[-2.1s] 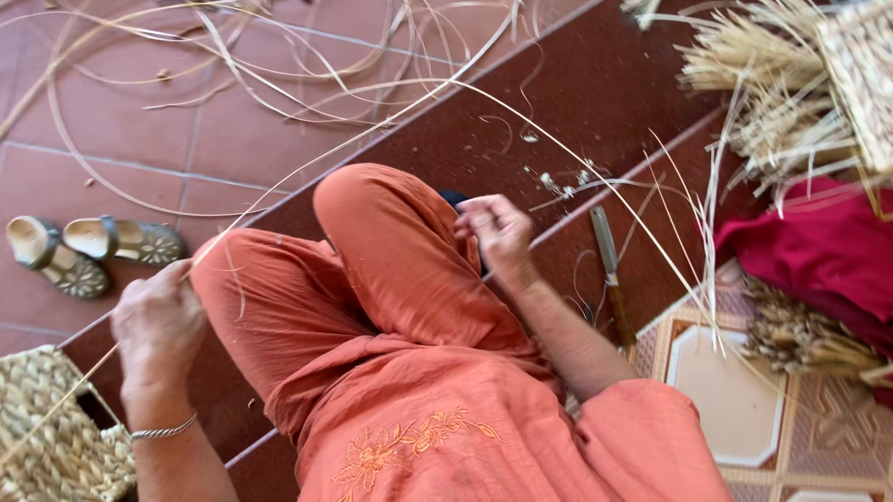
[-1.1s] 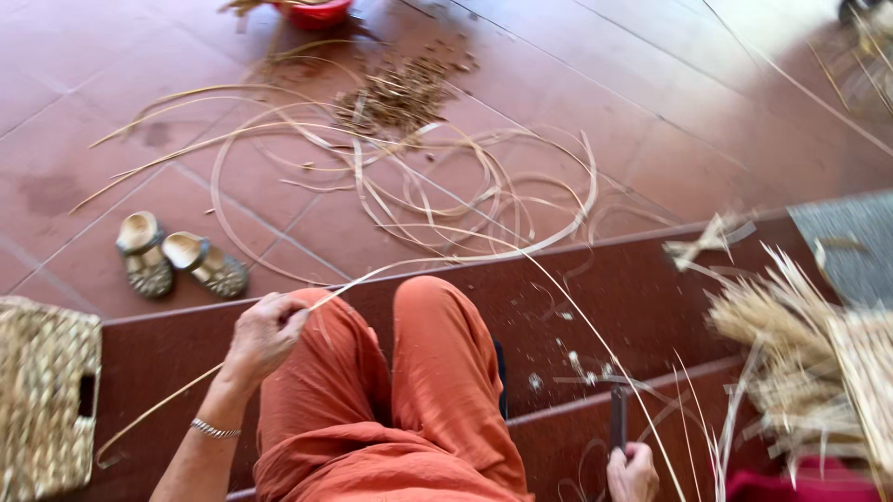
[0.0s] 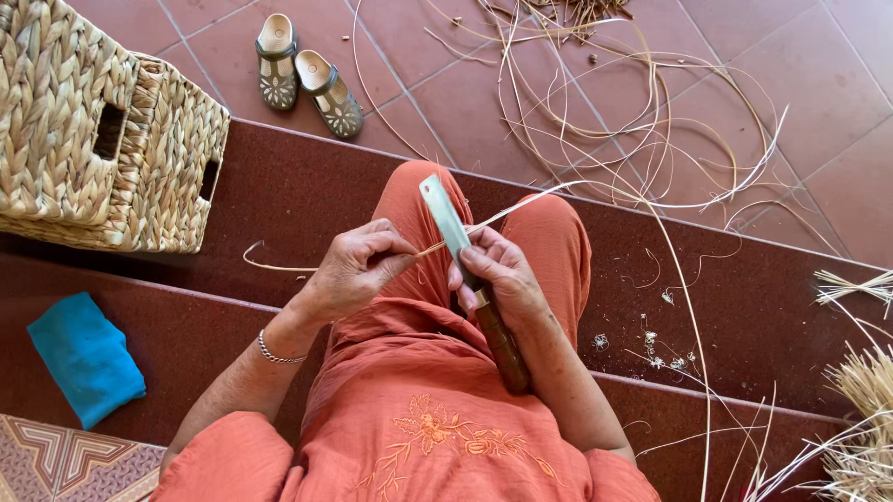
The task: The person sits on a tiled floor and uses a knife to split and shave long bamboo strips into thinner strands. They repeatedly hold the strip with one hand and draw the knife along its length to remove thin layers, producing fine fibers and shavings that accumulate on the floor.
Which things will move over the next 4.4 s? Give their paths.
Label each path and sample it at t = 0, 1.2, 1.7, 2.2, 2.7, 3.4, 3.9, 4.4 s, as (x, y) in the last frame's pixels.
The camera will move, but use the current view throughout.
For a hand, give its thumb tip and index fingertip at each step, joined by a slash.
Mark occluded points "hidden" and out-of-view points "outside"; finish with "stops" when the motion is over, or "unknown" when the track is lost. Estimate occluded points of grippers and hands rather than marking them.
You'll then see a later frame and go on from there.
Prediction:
wooden-handled knife: (474, 282) (577, 242) (488, 275) (547, 256) (584, 251) (578, 259) (541, 274) (592, 261)
long bamboo strip: (416, 255) (244, 254) (329, 273) (344, 255) (257, 258) (353, 261) (348, 283) (362, 263)
left hand: (410, 263)/(414, 256) (161, 271)/(168, 262) (434, 248)/(434, 238) (325, 270)/(335, 255) (228, 268)/(240, 252) (334, 289)/(343, 238) (443, 256)/(446, 252) (353, 271)/(362, 265)
right hand: (474, 247)/(462, 238) (575, 201)/(567, 200) (476, 239)/(470, 233) (537, 219)/(528, 212) (574, 214)/(562, 204) (565, 220)/(560, 218) (522, 236)/(511, 234) (575, 225)/(566, 221)

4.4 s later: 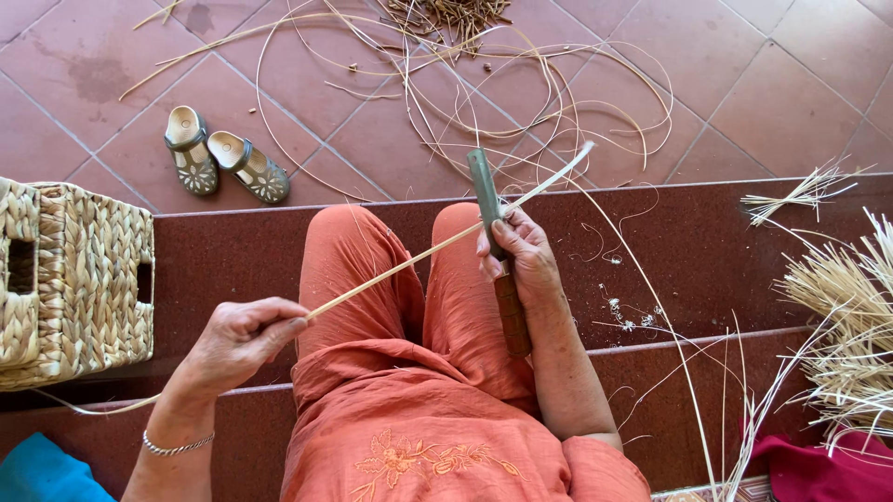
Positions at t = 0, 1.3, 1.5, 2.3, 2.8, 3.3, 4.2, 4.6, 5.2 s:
wooden-handled knife: (498, 252) (466, 278) (462, 290) (560, 233) (667, 244) (706, 304) (589, 381) (614, 371) (722, 217)
long bamboo strip: (307, 317) (317, 330) (297, 341) (338, 305) (311, 277) (274, 224) outside (447, 123) (438, 58)
left hand: (304, 327)/(311, 319) (391, 298)/(394, 279) (417, 288)/(423, 273) (332, 318)/(342, 299) (306, 292)/(313, 274) (296, 214)/(293, 198) (784, 271)/(792, 259) (578, 98)/(584, 108) (525, 91)/(522, 91)
right hand: (499, 222)/(490, 221) (462, 248)/(454, 236) (452, 264)/(441, 259) (567, 206)/(554, 205) (702, 214)/(689, 217) (713, 271)/(709, 263) (611, 320)/(593, 302) (629, 338)/(612, 320) (788, 180)/(788, 124)

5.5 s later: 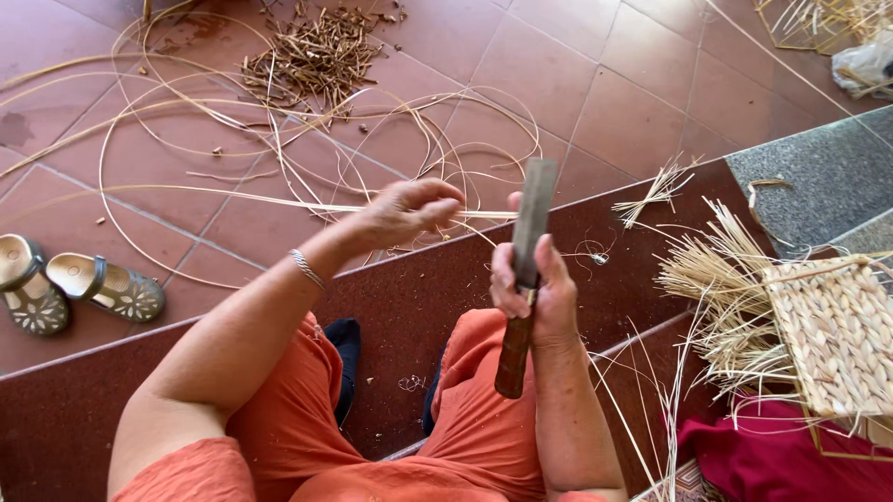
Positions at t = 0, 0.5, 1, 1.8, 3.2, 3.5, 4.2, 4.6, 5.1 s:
wooden-handled knife: (525, 282) (525, 288) (512, 287) (510, 291) (503, 288) stops
long bamboo strip: (293, 202) (269, 176) (254, 184) (253, 175) (248, 170) (247, 198) (216, 141) (222, 152) (242, 183)
left hand: (452, 207)/(463, 202) (481, 226)/(484, 218) (476, 224)/(469, 216) (480, 230)/(466, 224) (475, 234)/(459, 224) (476, 230)/(463, 221) (450, 245)/(468, 231) (463, 239)/(454, 232) (461, 239)/(446, 231)
right hand: (556, 237)/(515, 199) (550, 251)/(516, 219) (538, 245)/(492, 215) (536, 247)/(486, 226) (531, 244)/(479, 225) (534, 247)/(482, 225) (524, 249)/(473, 233) (518, 242)/(469, 237) (523, 240)/(478, 275)

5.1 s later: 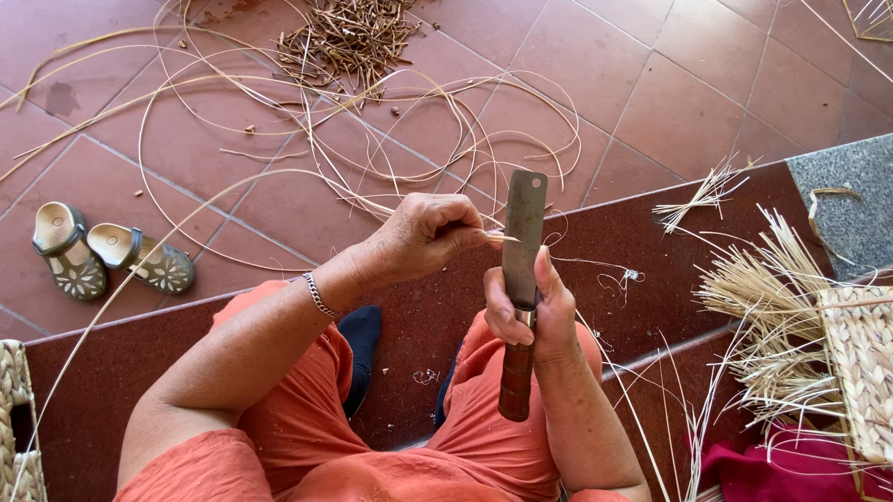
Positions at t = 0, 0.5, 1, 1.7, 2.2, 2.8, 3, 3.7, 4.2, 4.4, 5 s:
wooden-handled knife: (520, 300) (509, 294) (527, 291) (531, 350) (576, 334) (643, 309) (645, 262) (630, 198) (623, 244) (518, 253) (542, 207)
long bamboo strip: (265, 173) (263, 202) (266, 193) (302, 151) (270, 164) (323, 202) (326, 213) (323, 221) (321, 207) (340, 212) (381, 203)
left hand: (487, 242)/(472, 232) (491, 243)/(480, 238) (480, 240)/(479, 232) (467, 329)/(492, 327) (407, 458)/(428, 438) (473, 372)/(474, 351) (478, 320)/(474, 306) (458, 252)/(447, 243) (443, 200)/(434, 194) (462, 214)/(448, 210) (451, 199)/(446, 193)
right hand: (553, 249)/(503, 283) (544, 251)/(487, 243) (563, 250)/(497, 257) (566, 331)/(501, 335) (554, 496)/(538, 488) (635, 330)/(617, 335) (660, 254)/(638, 247) (648, 168)/(640, 173) (635, 202)/(607, 161) (512, 221)/(493, 204) (537, 173)/(527, 175)

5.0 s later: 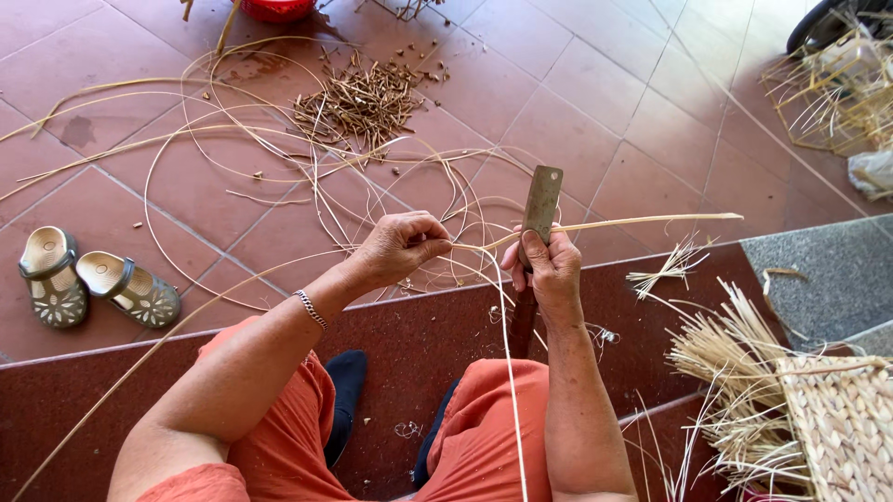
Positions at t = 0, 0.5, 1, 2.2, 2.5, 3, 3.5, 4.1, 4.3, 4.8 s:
wooden-handled knife: (532, 262) (545, 256) (553, 254) (510, 360) (484, 425) (575, 267) (579, 259) (490, 283) (496, 276) (529, 263)
long bamboo strip: (384, 248) (409, 234) (415, 227) (344, 341) (429, 405) (463, 295) (449, 259) (464, 250) (461, 249) (458, 241)
left hand: (449, 250)/(445, 243) (455, 242)/(451, 238) (452, 231)/(450, 230) (423, 449)/(424, 420) (418, 400)/(413, 365) (457, 297)/(452, 284) (447, 263)/(445, 256) (460, 255)/(446, 254) (453, 252)/(444, 252) (454, 244)/(454, 242)
right hand: (528, 232)/(519, 233) (540, 207)/(531, 217) (553, 197)/(541, 198) (495, 489)/(481, 457) (507, 447)/(489, 424) (577, 251)/(566, 254) (589, 223)/(584, 228) (481, 260)/(470, 255) (486, 252)/(478, 252) (522, 215)/(515, 218)

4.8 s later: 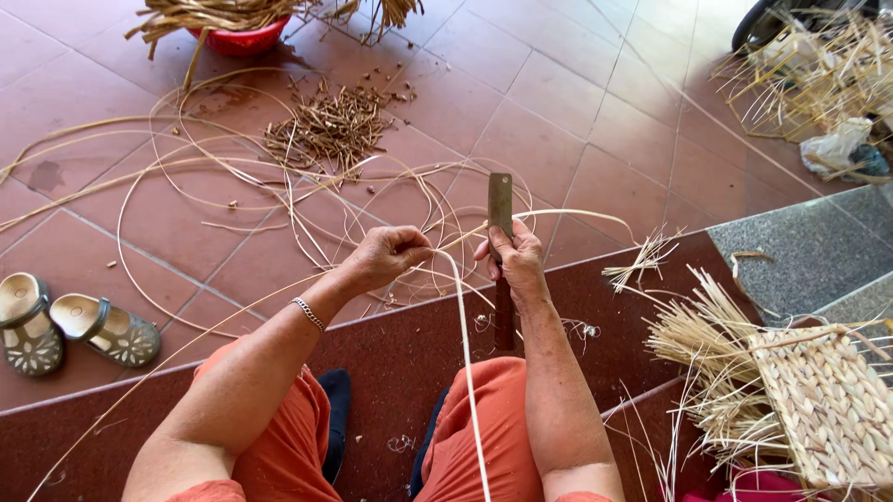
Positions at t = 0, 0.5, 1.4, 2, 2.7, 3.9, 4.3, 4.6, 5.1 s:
wooden-handled knife: (502, 265) (519, 262) (470, 278) (463, 353) (423, 447) (535, 259) (556, 260) (561, 259) (460, 281)
long bamboo strip: (433, 251) (427, 247) (435, 239) (433, 351) (436, 436) (424, 273) (422, 262) (410, 242) (437, 258)
left hand: (430, 254)/(429, 252) (432, 247)/(431, 246) (428, 241)/(429, 244) (420, 346)/(418, 333) (364, 445)/(381, 419) (417, 280)/(420, 273) (410, 266)/(413, 261) (401, 249)/(406, 241) (426, 259)/(421, 257)
right hand: (491, 220)/(486, 223) (508, 206)/(502, 208) (456, 234)/(442, 234) (458, 349)/(444, 337) (425, 459)/(401, 441) (540, 225)/(536, 231) (560, 220)/(557, 221) (573, 220)/(564, 206) (449, 256)/(438, 250)

